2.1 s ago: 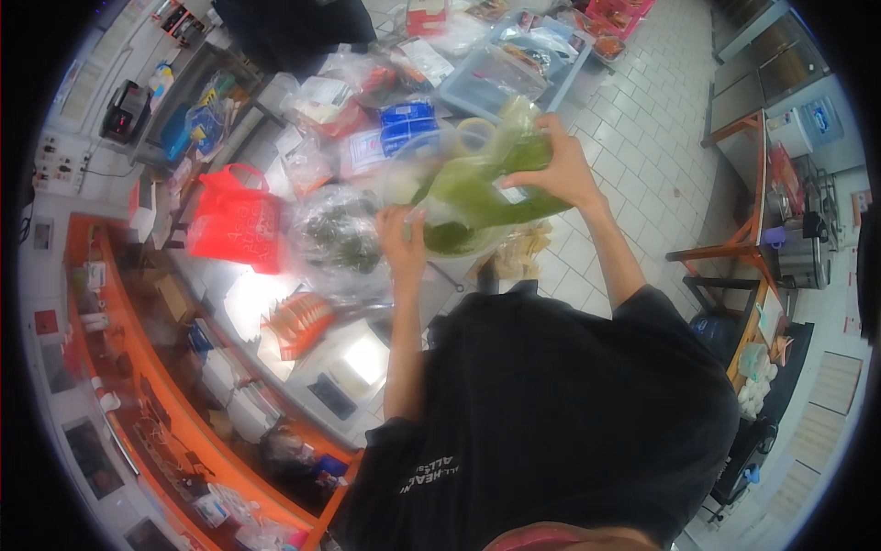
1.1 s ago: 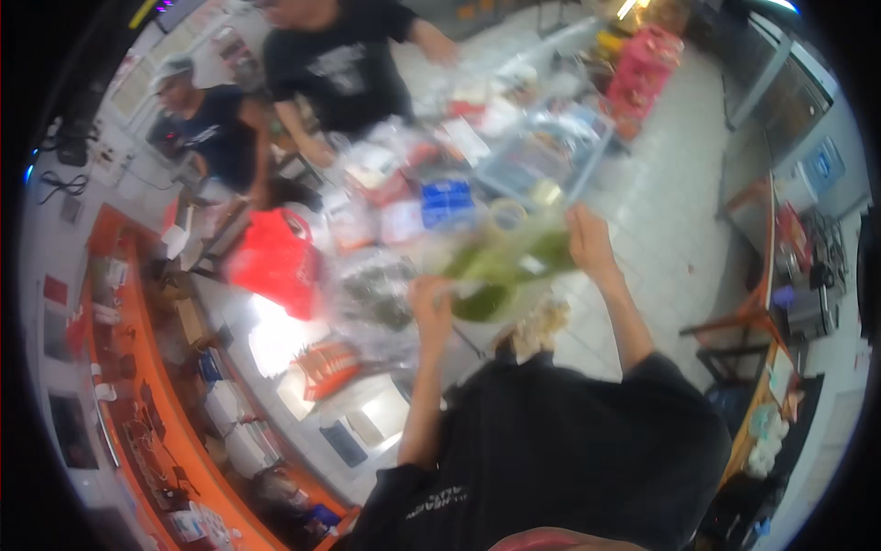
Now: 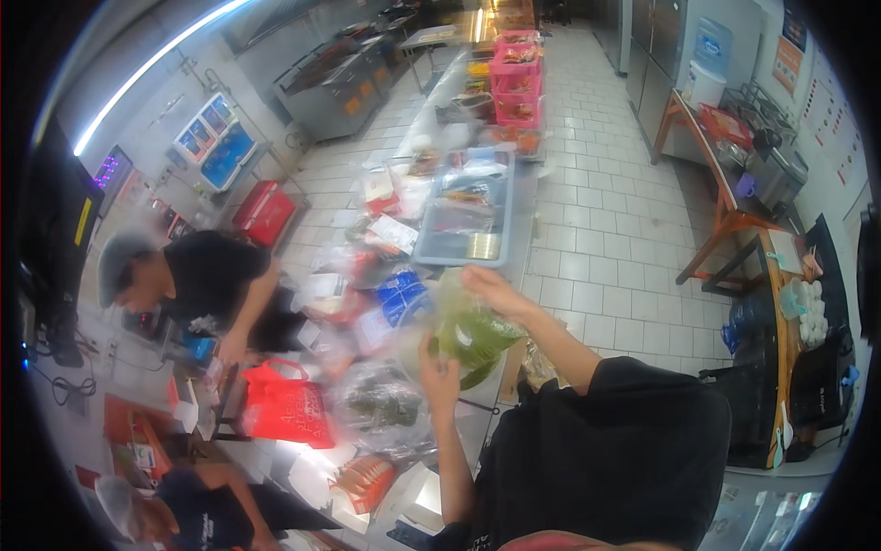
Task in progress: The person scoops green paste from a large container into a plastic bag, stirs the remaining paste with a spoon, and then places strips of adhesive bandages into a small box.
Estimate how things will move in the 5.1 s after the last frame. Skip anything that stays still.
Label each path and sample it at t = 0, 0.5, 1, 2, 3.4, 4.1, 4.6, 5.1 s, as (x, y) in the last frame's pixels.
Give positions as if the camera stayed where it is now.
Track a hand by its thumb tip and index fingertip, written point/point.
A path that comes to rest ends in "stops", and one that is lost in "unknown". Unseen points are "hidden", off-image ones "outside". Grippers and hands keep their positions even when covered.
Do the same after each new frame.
large clear plastic bag of green powder: (468, 328) (461, 340) (461, 346) (469, 311) (453, 326) (455, 316) (455, 310) (455, 307)
left hand: (444, 356)/(426, 330) (452, 349)/(448, 338) (453, 341)/(449, 333) (440, 363)/(434, 362) stops
right hand: (462, 273)/(461, 286) (433, 312)/(438, 314) (468, 328)/(482, 323) (494, 266)/(501, 276) (454, 290)/(461, 293) (459, 283)/(469, 285) stops

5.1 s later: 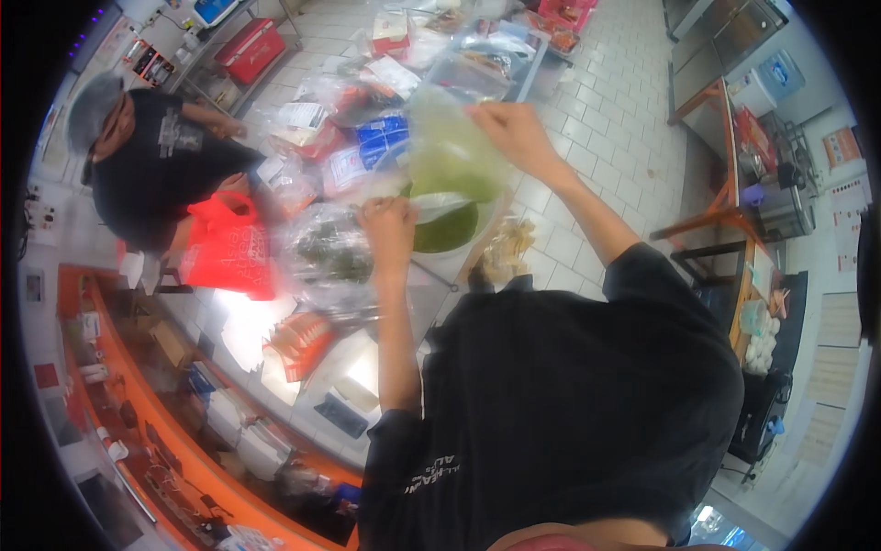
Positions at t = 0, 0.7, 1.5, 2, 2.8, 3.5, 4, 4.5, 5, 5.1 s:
large clear plastic bag of green powder: (452, 154) (455, 156) (445, 190) (419, 185) (425, 183) (436, 193) (443, 182) (429, 161) (401, 145) (451, 138)
left hand: (416, 211)/(408, 209) (452, 206)/(446, 192) (441, 215)/(445, 192) (421, 195)/(418, 172) (415, 197)/(407, 173) (416, 211)/(408, 184) (421, 202)/(411, 165) (415, 211)/(411, 184) (481, 178)/(476, 151) (533, 191)/(528, 165)
right hand: (465, 124)/(475, 136) (402, 199)/(433, 187) (385, 181)/(413, 170) (463, 195)/(465, 179) (485, 185)/(484, 174) (489, 187)/(493, 174) (502, 181)/(505, 173) (499, 191)/(502, 181) (478, 178)/(468, 149) (515, 164)/(507, 143)

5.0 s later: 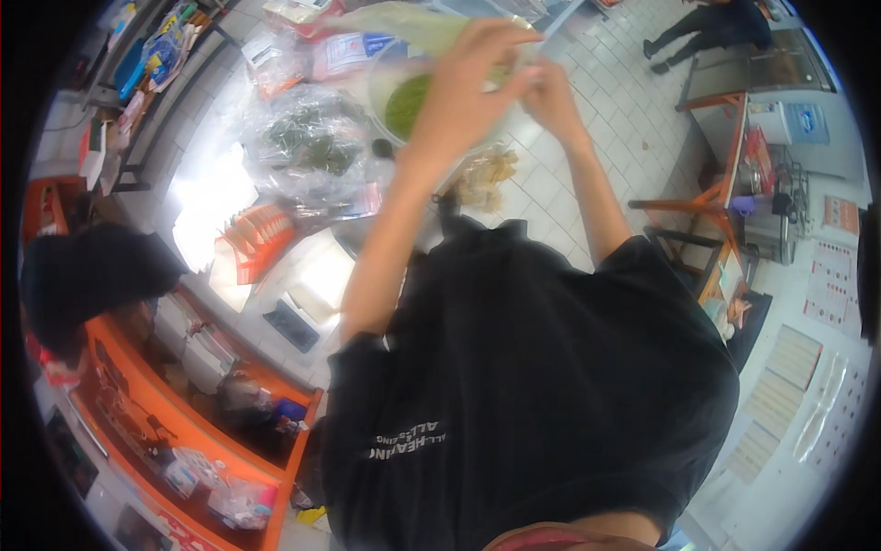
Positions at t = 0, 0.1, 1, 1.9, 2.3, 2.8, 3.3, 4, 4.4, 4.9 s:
large clear plastic bag of green powder: (427, 28) (486, 35) (572, 204) (557, 176) (536, 163) (518, 156) (513, 147) hidden hidden hidden
left hand: (527, 75)/(531, 46) (585, 104)/(590, 77) (450, 197)/(430, 184) (460, 167)/(453, 164) (493, 176)/(491, 168) (488, 178)/(483, 168) (474, 272)/(469, 275) (473, 239)/(474, 234) (392, 36)/(376, 30) (361, 41)/(340, 19)
right hand: (504, 82)/(501, 50) (549, 79)/(546, 57) (571, 247)/(573, 245) (555, 219)/(557, 214) (532, 188)/(534, 184) (490, 172)/(485, 180) (551, 289)/(546, 289) unknown

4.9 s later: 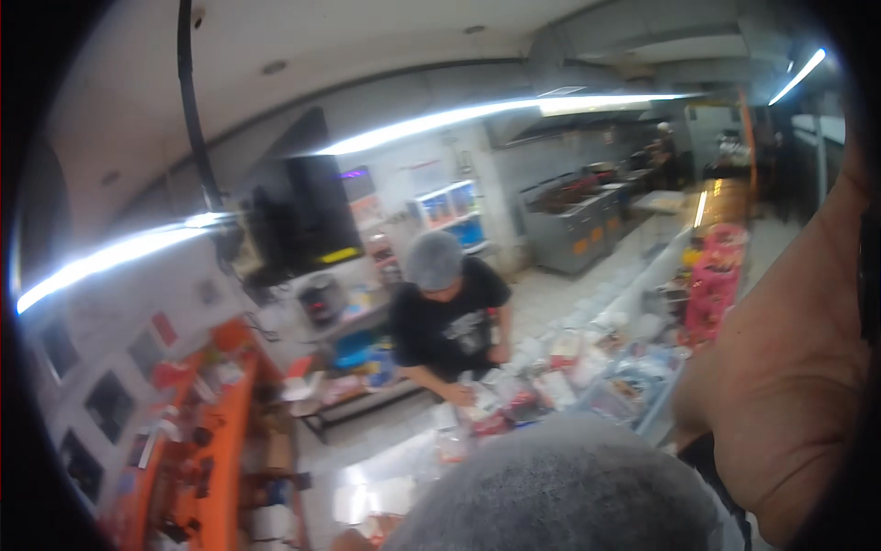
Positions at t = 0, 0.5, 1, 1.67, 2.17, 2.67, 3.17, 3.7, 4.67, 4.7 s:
long black spoon: hidden (520, 534) (520, 534) (520, 534) (535, 530) (536, 538) (555, 501) (582, 498) (593, 494) (593, 494)
small clear zip bag: hidden hidden hidden hidden hidden hidden (505, 534) (509, 541) (527, 545) (526, 544)
left hand: (430, 487)/(438, 475) (445, 521)/(452, 508) (487, 530)/(494, 517) unknown
right hand: (646, 290)/(668, 260) (621, 291)/(640, 268) (628, 293)/(645, 283) (564, 431)/(577, 416) (546, 545)/(553, 536) outside (572, 523)/(577, 522) (591, 488)/(594, 486) (526, 534)/(530, 532) (526, 532)/(531, 531)

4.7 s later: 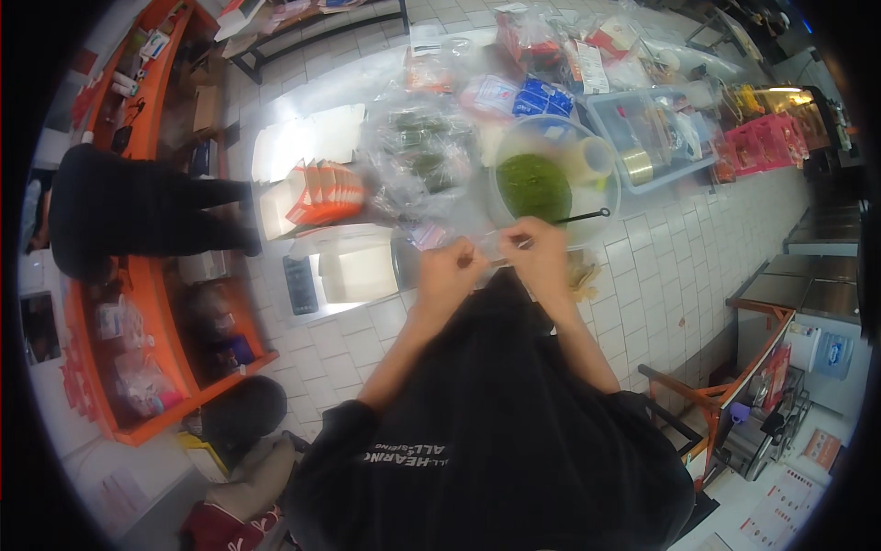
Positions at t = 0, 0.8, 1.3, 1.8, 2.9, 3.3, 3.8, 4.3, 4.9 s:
long black spoon: (574, 218) (574, 218) (551, 186) (530, 202) (570, 178) (576, 177) (599, 164) (560, 198) (560, 198)
small clear zip bag: (491, 258) (489, 241) (459, 240) (475, 240) (522, 187) (531, 176) (535, 164) (553, 173) (538, 178)
left hand: (479, 253)/(474, 258) (498, 255)/(489, 217) (477, 249)/(460, 213) (497, 245)/(479, 211) (534, 199)/(527, 163) (542, 192)/(534, 158) (552, 163)/(542, 152) (572, 178)/(564, 163) (529, 172)/(525, 164)
right hand: (499, 239)/(503, 238) (514, 228)/(515, 217) (565, 191)/(564, 186) (547, 202)/(544, 202) (599, 183)/(589, 186) (607, 182)/(597, 180) (639, 176)/(634, 167) (575, 175)/(575, 167) (553, 173)/(552, 167)

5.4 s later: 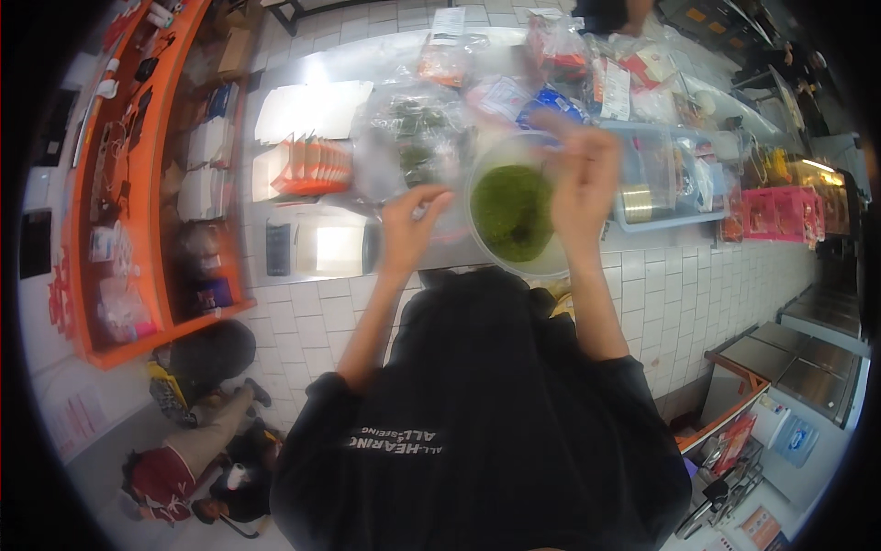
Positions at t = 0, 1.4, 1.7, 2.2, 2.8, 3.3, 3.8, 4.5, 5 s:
long black spoon: (529, 214) (529, 214) (529, 214) (529, 214) (534, 209) (526, 224) (553, 198) (561, 190) (539, 231)
small clear zip bag: hidden (480, 243) (490, 228) (481, 242) (437, 244) (433, 244) (454, 220) (511, 186) (522, 193)
left hand: (450, 201)/(447, 194) (479, 233)/(481, 240) (477, 219)/(474, 215) (491, 254)/(492, 221) (457, 254)/(452, 220) (451, 253)/(445, 220) (472, 235)/(469, 199) (524, 202)/(526, 163) (499, 182)/(533, 169)
right hand: (556, 144)/(555, 136) (493, 236)/(493, 230) (511, 224)/(518, 220) (492, 255)/(493, 240) (540, 198)/(542, 200) (540, 227)/(531, 225) (572, 207)/(564, 205) (587, 201)/(581, 190) (566, 218)/(569, 206)

